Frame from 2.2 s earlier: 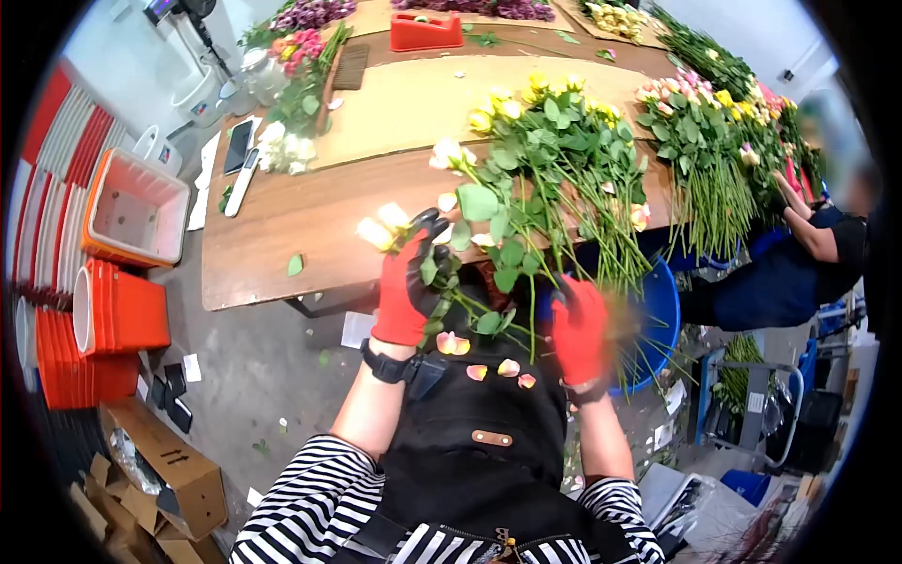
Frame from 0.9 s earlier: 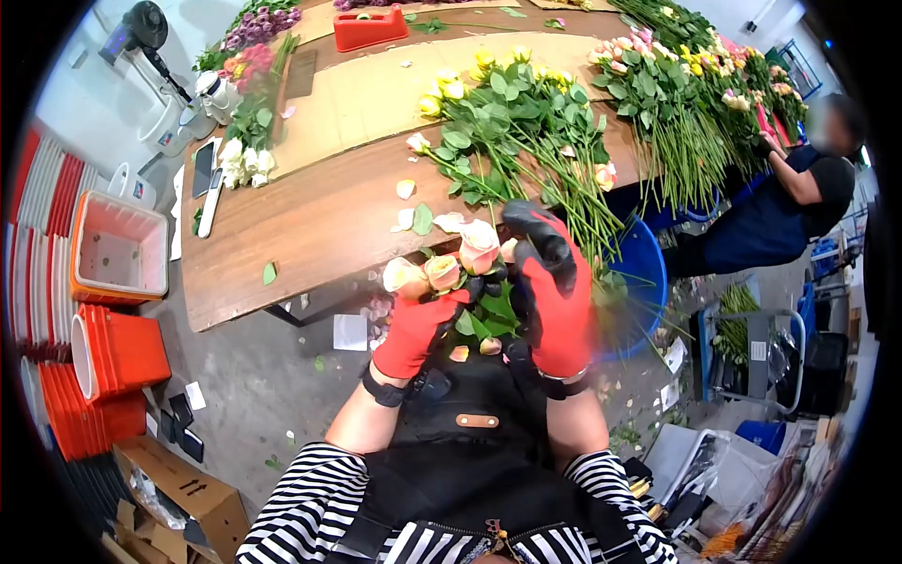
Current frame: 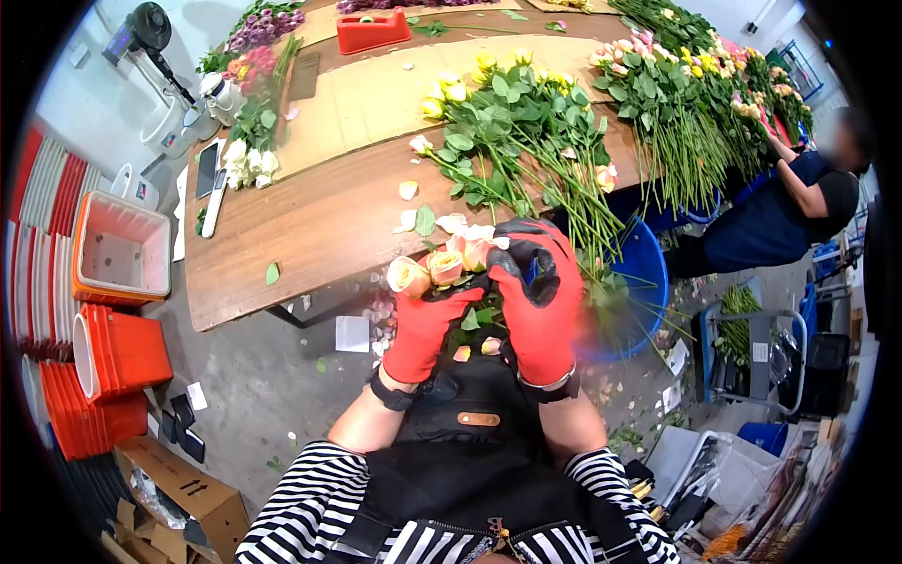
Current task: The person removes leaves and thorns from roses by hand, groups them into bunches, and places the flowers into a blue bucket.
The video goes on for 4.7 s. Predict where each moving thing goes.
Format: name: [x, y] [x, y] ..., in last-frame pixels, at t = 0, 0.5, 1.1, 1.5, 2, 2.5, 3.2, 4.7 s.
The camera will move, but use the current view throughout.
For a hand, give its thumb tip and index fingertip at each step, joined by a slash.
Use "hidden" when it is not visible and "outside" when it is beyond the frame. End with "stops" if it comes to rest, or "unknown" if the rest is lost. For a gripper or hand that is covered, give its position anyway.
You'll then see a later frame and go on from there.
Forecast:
bunch of peach roses: [454, 279] [447, 280] [413, 283] [403, 274] [398, 255] [412, 211] [443, 268] [446, 284]
single peach rose: [474, 183] [474, 183] [474, 183] [474, 183] [453, 181] [449, 191] hidden hidden
left hand: [473, 302]/[460, 260] [454, 295]/[469, 279] [395, 265]/[411, 248] [375, 243]/[394, 233] [384, 221]/[390, 196] [399, 194]/[408, 180] [467, 305]/[474, 279] [475, 294]/[464, 264]
right hand: [491, 270]/[510, 241] [496, 254]/[490, 224] [486, 242]/[497, 206] [509, 212]/[508, 194] [503, 219]/[511, 197] [497, 241]/[505, 215] [474, 264]/[490, 213] [490, 280]/[524, 242]

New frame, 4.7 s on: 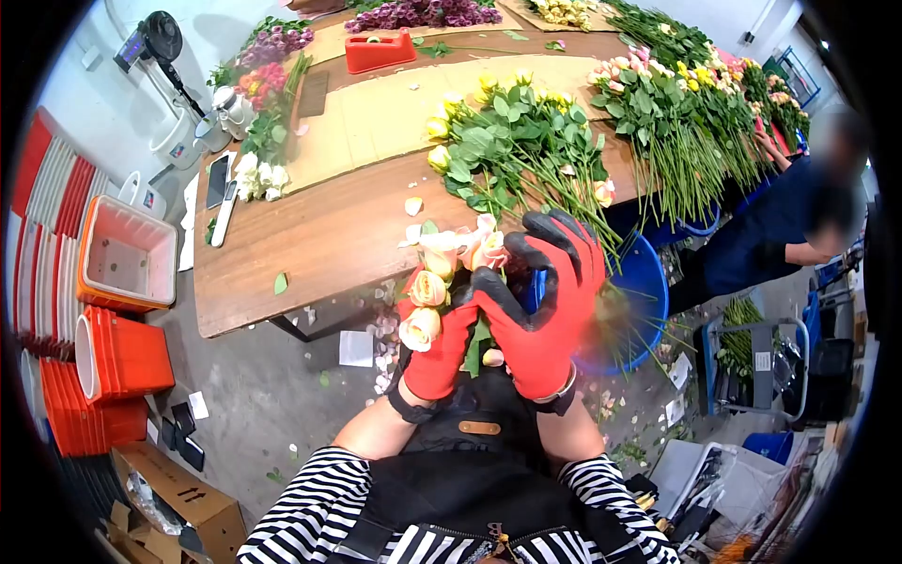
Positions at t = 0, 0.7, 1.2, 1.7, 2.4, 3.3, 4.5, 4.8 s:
bunch of peach roses: [448, 289] [453, 292] [451, 283] [464, 294] [403, 272] [402, 272] [403, 251] [411, 267]
yellow rose: [482, 190] [482, 190] [482, 190] [482, 190] [482, 190] [424, 198] [416, 194] [416, 194]
left hand: [475, 298]/[465, 270] [482, 304]/[464, 269] [456, 293]/[465, 274] [473, 327]/[482, 308] [371, 256]/[394, 236] [372, 241]/[388, 225] [407, 257]/[403, 230] [422, 276]/[422, 250]
right hand: [489, 281]/[519, 245] [493, 275]/[515, 252] [512, 278]/[530, 255] [512, 272]/[512, 243] [508, 256]/[524, 223] [461, 219]/[472, 199] [483, 297]/[482, 277] [493, 292]/[496, 258]

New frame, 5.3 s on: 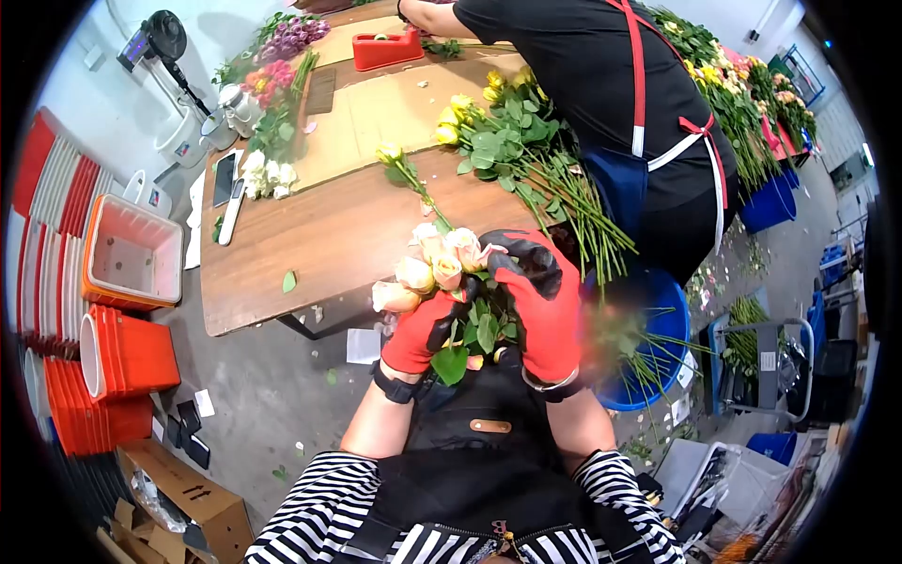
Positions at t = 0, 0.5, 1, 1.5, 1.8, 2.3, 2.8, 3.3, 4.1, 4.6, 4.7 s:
bunch of peach roses: [451, 289] [456, 296] [459, 301] [450, 288] [456, 292] [459, 292] [458, 289] [465, 301] [476, 303] [464, 268] [483, 253]
left hand: [465, 310]/[472, 279] [461, 302]/[476, 284] [467, 313]/[475, 280] [456, 291]/[465, 269] [470, 321]/[473, 304] [472, 303]/[486, 284] [481, 300]/[484, 265] [489, 333]/[500, 304] [497, 323]/[499, 284] [449, 229]/[453, 203] [478, 232]/[472, 197]
right hand: [495, 270]/[502, 242] [501, 286]/[512, 249] [527, 258]/[508, 250] [543, 256]/[520, 257] [510, 282]/[522, 246] [519, 269]/[512, 248] [536, 258]/[528, 246] [532, 311]/[540, 283] [542, 332]/[575, 246] [562, 363]/[561, 323] [584, 343]/[585, 307]

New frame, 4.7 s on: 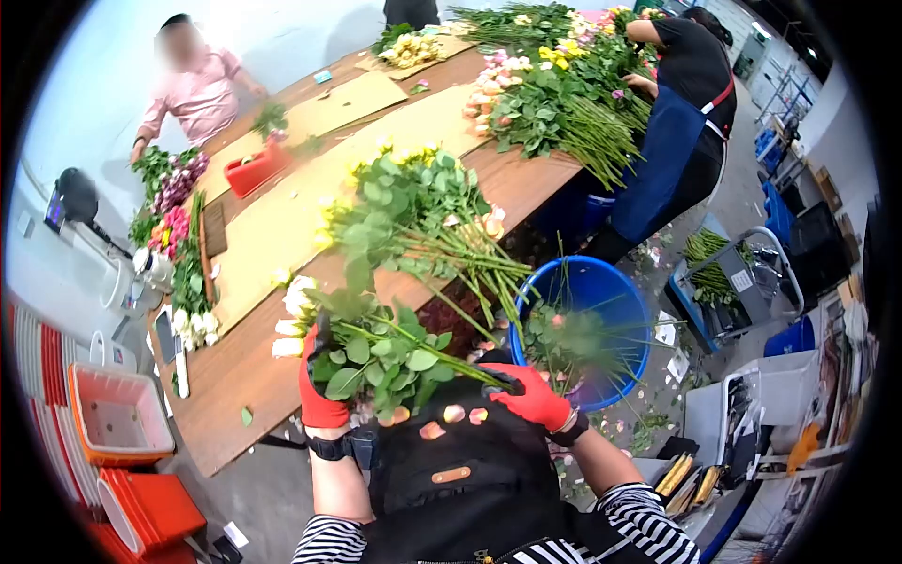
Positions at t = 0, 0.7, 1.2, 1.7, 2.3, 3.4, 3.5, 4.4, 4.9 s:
bunch of peach roses: [374, 350] [528, 89] hidden hidden hidden hidden hidden hidden hidden
yellow rose: [327, 305] [327, 305] [344, 311] [347, 258] [342, 207] [291, 200] [285, 202] [547, 179] [554, 271]
left hand: [343, 347]/[330, 317] [351, 267]/[361, 263] [346, 304]/[324, 318] [356, 266]/[347, 267] [311, 219]/[302, 197] [254, 186]/[261, 172] [253, 191]/[257, 177] [298, 203]/[312, 194] [299, 207]/[315, 199]
right hand: [493, 397]/[481, 365] [575, 118]/[584, 98] [501, 212]/[504, 184] [442, 251]/[446, 218] [414, 268]/[414, 252] [382, 232]/[384, 179] [384, 262]/[388, 216] [567, 276]/[572, 268] [572, 284]/[585, 262]

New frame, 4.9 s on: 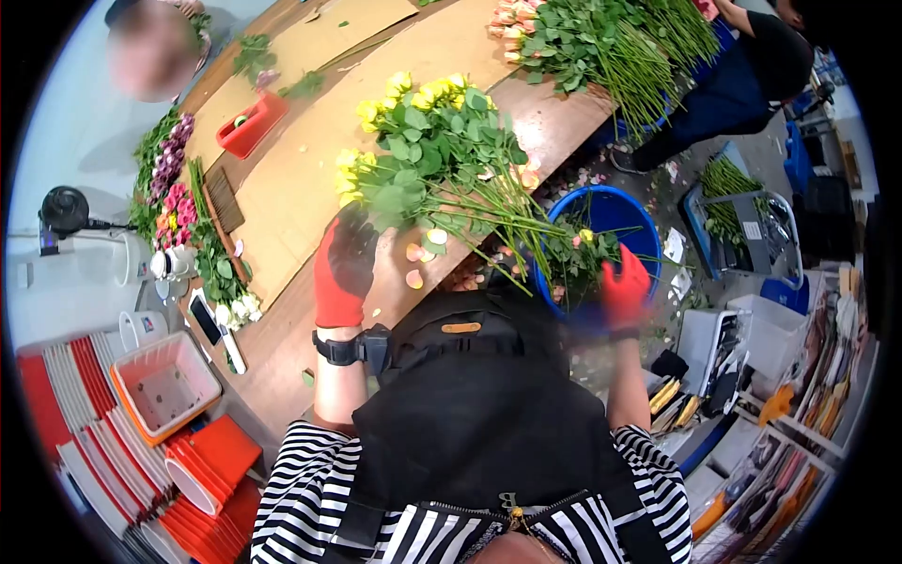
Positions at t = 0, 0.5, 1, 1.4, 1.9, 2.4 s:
large yellow rose: hidden [451, 177] [441, 149] [397, 201] [420, 228] [425, 233]
left hand: [336, 228]/[350, 208] [306, 283]/[316, 260] [336, 234]/[336, 209] [355, 205]/[359, 179] [415, 253]/[393, 220] [411, 254]/[389, 230]
right hand: [603, 267]/[618, 248] [473, 214]/[470, 194] [502, 235]/[499, 221] [495, 274]/[491, 254] [430, 254]/[437, 203] [463, 242]/[469, 198]

